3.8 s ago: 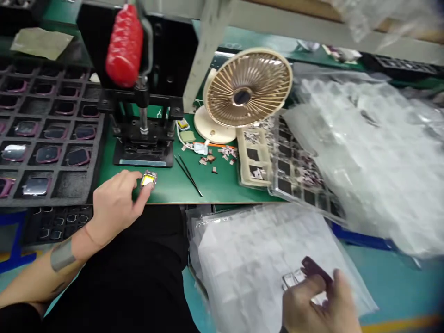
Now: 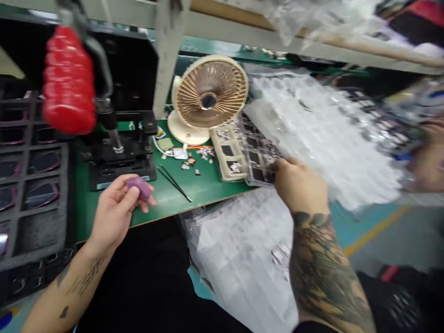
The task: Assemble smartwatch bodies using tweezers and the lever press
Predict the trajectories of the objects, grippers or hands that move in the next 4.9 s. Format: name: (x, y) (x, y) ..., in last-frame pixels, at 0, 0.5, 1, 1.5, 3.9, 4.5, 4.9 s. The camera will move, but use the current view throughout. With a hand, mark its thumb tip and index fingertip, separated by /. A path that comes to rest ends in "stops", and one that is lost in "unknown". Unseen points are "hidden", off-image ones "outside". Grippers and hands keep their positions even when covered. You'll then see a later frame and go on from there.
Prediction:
purple smartwatch body: (139, 191) (134, 190) (137, 200) (93, 210) hidden hidden hidden
purple watch back cover: (139, 187) (133, 186) (136, 196) (92, 207) hidden hidden hidden
purple smartwatch body: (42, 195) (42, 195) (42, 195) (42, 195) (42, 195) (23, 190) (133, 192)
black tweezers: (174, 183) (174, 183) (174, 183) (174, 183) (174, 183) (181, 187) (175, 194)
left hand: (140, 185)/(142, 182) (141, 189)/(138, 181) (145, 205)/(138, 183) (95, 214)/(95, 193) (10, 163)/(23, 155) (31, 194)/(43, 189) (135, 194)/(136, 180)
right hand: (277, 168)/(272, 170) (279, 170)/(276, 170) (105, 151)/(39, 61) (125, 181)/(95, 156) unknown

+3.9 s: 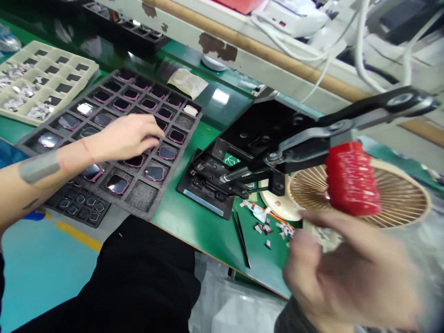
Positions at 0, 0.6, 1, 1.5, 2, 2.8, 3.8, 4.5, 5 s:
purple smartwatch body: (155, 173) (156, 167) (215, 222) (212, 223) (212, 222) (213, 224) (209, 215) (212, 226) (211, 227)
black tweezers: (241, 239) (264, 256) (279, 270) (260, 252) (260, 244) (253, 232) outside (249, 232) (238, 237)
left hand: (156, 143)/(159, 140) (161, 174)/(161, 173) (220, 228)/(223, 214) (218, 227)/(222, 216) (217, 226)/(222, 215) (216, 228)/(223, 215) (217, 216)/(211, 202) (220, 231)/(216, 219) (218, 233)/(214, 224)

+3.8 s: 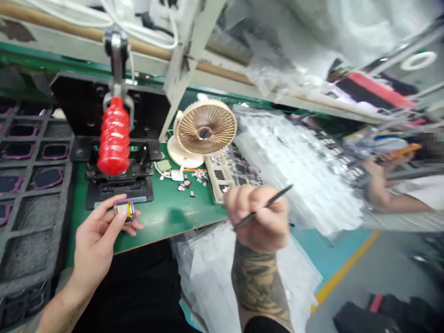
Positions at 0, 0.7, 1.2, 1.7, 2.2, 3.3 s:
purple smartwatch body: (123, 211) (132, 217) (131, 220) (118, 211) (122, 214) (125, 210)
black tweezers: (264, 206) (169, 197) (168, 207) stops
tiny silver watch component: hidden hidden hidden (259, 186) hidden (139, 210)
left hand: (126, 208)/(125, 196) (138, 217)/(136, 208) (137, 221)/(135, 214) (123, 205)/(125, 204) (124, 209)/(127, 206) (128, 206)/(130, 195)
right hand: (253, 209)/(248, 212) (174, 209)/(164, 205) (272, 194)/(261, 185) (256, 188)/(253, 179) (256, 185)/(253, 180) (144, 210)/(141, 209)

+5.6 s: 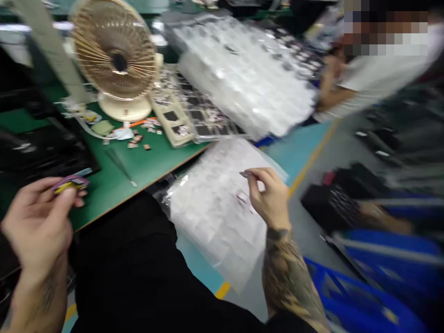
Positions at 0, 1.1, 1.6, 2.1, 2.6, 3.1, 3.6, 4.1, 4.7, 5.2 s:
purple smartwatch body: (71, 185) (30, 189) (46, 187) (58, 185) (60, 183) (45, 182) (36, 182) (42, 198) (44, 189) outside
purple watch back cover: hidden (19, 178) (46, 183) (57, 182) (59, 180) (45, 179) (38, 186) (42, 195) (42, 186) outside
left hand: (81, 186)/(64, 180) (64, 182)/(65, 176) (69, 186)/(76, 167) (81, 190)/(78, 171) (77, 187)/(76, 173) (71, 186)/(67, 165) (59, 187)/(58, 166) (58, 197)/(60, 188) (65, 188)/(56, 179) (58, 221)/(36, 204)
right hand: (246, 174)/(240, 173) (84, 184)/(48, 175) (78, 185)/(50, 183) (76, 188)/(55, 179) (63, 192)/(61, 178) (73, 183)/(49, 178) (72, 185)/(60, 169) (52, 202)/(52, 191) unknown

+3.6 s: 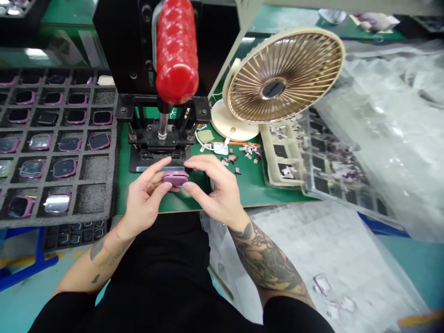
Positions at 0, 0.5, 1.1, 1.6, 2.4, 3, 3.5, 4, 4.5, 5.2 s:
purple smartwatch body: hidden hidden hidden (144, 151) (119, 177) (100, 196) (94, 203) (88, 207) stops
purple watch back cover: hidden hidden hidden (143, 149) (118, 174) (99, 193) (94, 200) (89, 206) stops
purple smartwatch body: (175, 175) (168, 187) (169, 180) (150, 215) (178, 165) (59, 128) hidden hidden hidden hidden
purple watch back cover: (175, 179) (169, 184) (169, 176) (149, 212) (178, 163) (57, 124) hidden hidden hidden hidden
purple smartwatch body: (99, 141) (99, 141) (99, 141) (99, 141) (99, 141) (99, 141) (99, 141) (136, 155) (184, 174) (184, 177)
black tweezers: (215, 187) (215, 187) (215, 187) (215, 187) (215, 187) (215, 187) (211, 179) (207, 171) (251, 175) (222, 181)
press lever with red handle: (177, 51) (177, 51) (174, 100) outside hidden hidden outside (155, 66) stops
left hand: (174, 181)/(174, 161) (162, 185)/(163, 177) (177, 183)/(164, 168) (168, 211)/(165, 191) (161, 153)/(163, 149) (105, 196)/(108, 184) (96, 169)/(105, 161) (96, 135)/(101, 137) (195, 179)/(186, 166) (188, 182)/(185, 166)
right hand: (182, 184)/(181, 166) (172, 194)/(172, 183) (114, 146)/(110, 71) (175, 167)/(157, 151) (193, 174)/(178, 151) unknown

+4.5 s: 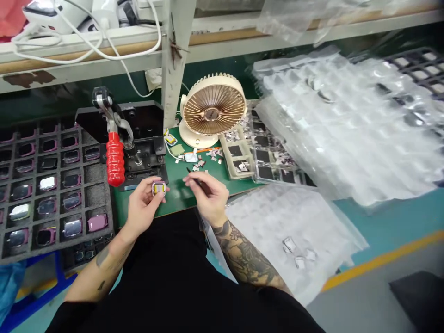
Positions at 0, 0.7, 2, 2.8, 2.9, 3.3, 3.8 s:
purple smartwatch body: (159, 189) (162, 188) (164, 190) (168, 195) (167, 194) (166, 191) (160, 188)
black tweezers: (198, 183) (185, 187) (236, 134) (184, 183) stops
left hand: (166, 191)/(161, 181) (165, 191)/(163, 178) (165, 192)/(164, 184) (171, 195)/(170, 189) (170, 196)/(169, 190) (167, 190)/(167, 187) (159, 187)/(159, 186)
right hand: (191, 183)/(187, 176) (175, 188)/(177, 185) (215, 137)/(215, 139) (225, 173)/(217, 167) (266, 165)/(257, 160) (287, 162)/(282, 157) (268, 164)/(265, 161)

